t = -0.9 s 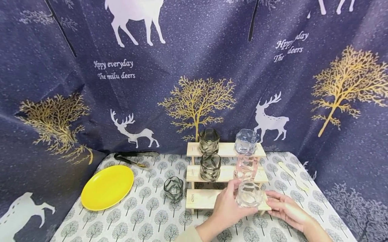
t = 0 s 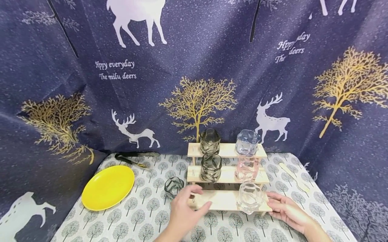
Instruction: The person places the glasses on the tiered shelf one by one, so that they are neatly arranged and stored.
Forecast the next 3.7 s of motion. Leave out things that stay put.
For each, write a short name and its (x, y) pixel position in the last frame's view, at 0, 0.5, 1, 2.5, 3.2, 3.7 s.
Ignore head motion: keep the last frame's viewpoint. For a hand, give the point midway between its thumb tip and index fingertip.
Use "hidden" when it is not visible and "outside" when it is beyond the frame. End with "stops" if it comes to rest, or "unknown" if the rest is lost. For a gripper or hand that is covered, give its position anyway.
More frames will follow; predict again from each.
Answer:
smoky gray faceted glass: (174, 188) (174, 188) (173, 189) (184, 192) (207, 196) (210, 196)
left hand: (206, 197) (176, 188) (174, 188) (185, 193) (209, 197) (211, 197)

